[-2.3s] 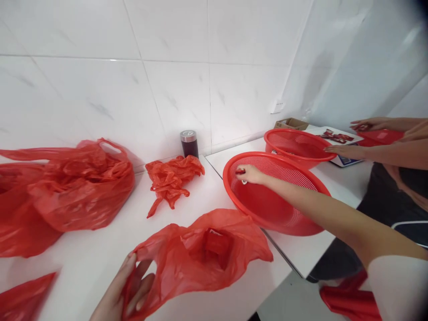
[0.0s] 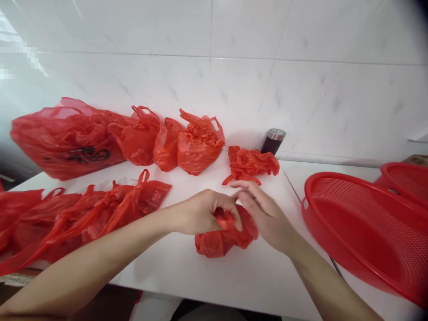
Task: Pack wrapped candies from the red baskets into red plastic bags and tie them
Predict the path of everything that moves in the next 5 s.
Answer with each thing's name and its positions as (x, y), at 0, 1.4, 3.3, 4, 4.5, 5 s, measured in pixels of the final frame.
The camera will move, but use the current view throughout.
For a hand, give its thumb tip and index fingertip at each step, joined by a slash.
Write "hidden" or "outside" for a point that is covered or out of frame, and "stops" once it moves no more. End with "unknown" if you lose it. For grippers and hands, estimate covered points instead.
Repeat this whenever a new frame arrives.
red plastic bag: (224, 234) (223, 227) outside outside outside outside
tied red candy bag: (15, 210) (15, 210) (15, 210) (15, 210) (12, 215) outside
left hand: (226, 224)/(240, 229) (219, 220)/(225, 209) outside/(6, 250) outside (11, 209)/outside outside
right hand: (245, 200)/(233, 193) (242, 220)/(243, 222) (172, 253)/(174, 238) outside/(64, 310) outside/(63, 311) outside/(63, 312)

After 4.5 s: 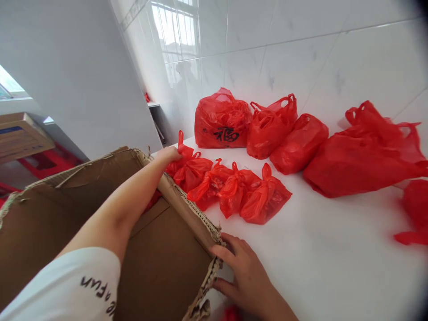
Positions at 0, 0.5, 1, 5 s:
tied red candy bag: (179, 157) (116, 164) (144, 194) hidden
large cardboard box: (120, 241) (110, 259) (116, 244) (132, 240)
left hand: (184, 153)/(178, 152) (125, 158)/(118, 158) (139, 183)/(139, 177) (170, 156)/(167, 153)

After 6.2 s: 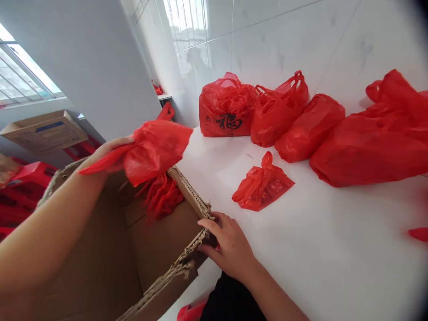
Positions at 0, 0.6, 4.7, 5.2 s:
tied red candy bag: (152, 150) (165, 212) hidden hidden
large cardboard box: (117, 245) (112, 227) hidden hidden
left hand: (139, 141)/(148, 142) (170, 199)/(168, 199) unknown

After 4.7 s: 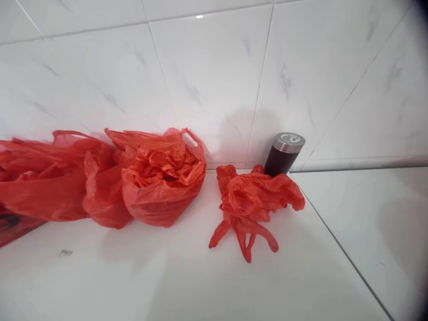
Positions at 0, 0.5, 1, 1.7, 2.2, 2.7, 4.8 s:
bunch of empty red plastic bags: (251, 201) (251, 201) (251, 201) (245, 205) (240, 264) (236, 311) (214, 283)

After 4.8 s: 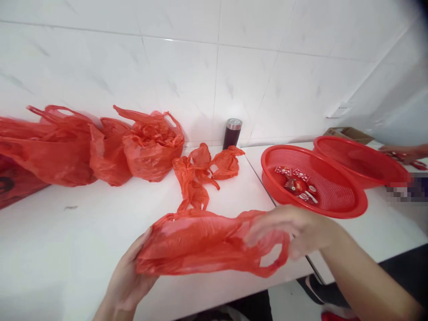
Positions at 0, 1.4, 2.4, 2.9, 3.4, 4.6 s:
red plastic bag: (211, 243) (222, 286) (203, 258) (201, 260) (201, 261) (196, 255)
red plastic basket: (312, 182) (287, 203) (289, 208) (288, 206) hidden (306, 187)
handful of wrapped candies: (294, 183) (279, 214) (212, 251) (212, 253) (212, 253) (205, 250)
few wrapped candies: hidden (299, 231) (299, 231) (291, 214) hidden (182, 272)
left hand: (155, 230)/(163, 225) (173, 259)/(168, 275) (171, 247)/(159, 219) (165, 254)/(160, 226) (164, 258)/(159, 228) (155, 256)/(156, 244)
right hand: (276, 244)/(251, 221) (282, 226)/(274, 209) (258, 216)/(248, 196) (292, 223)/(295, 217) unknown

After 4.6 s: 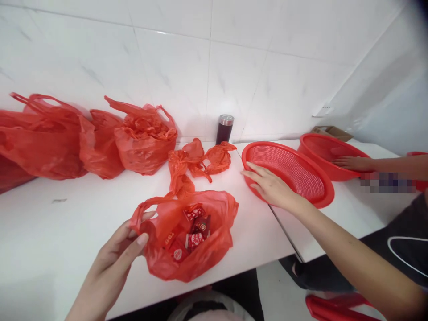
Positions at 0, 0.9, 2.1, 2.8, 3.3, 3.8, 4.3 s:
red plastic bag: (187, 235) (184, 226) (155, 219) (182, 230) (179, 231) (94, 225) outside
red plastic basket: (288, 175) (279, 159) stops
handful of wrapped candies: (195, 230) (174, 222) hidden hidden hidden hidden hidden
left hand: (148, 235)/(149, 226) (49, 231)/(63, 230) (170, 183)/(177, 195) (163, 212)/(175, 195) (149, 217)/(140, 198) (72, 236)/(74, 223) (125, 211)/(105, 194)
right hand: (254, 186)/(242, 177) (255, 180)/(246, 187) (172, 229)/(166, 230) (190, 198)/(186, 204) (217, 183)/(214, 181) (224, 170)/(223, 171) (234, 162)/(233, 162)

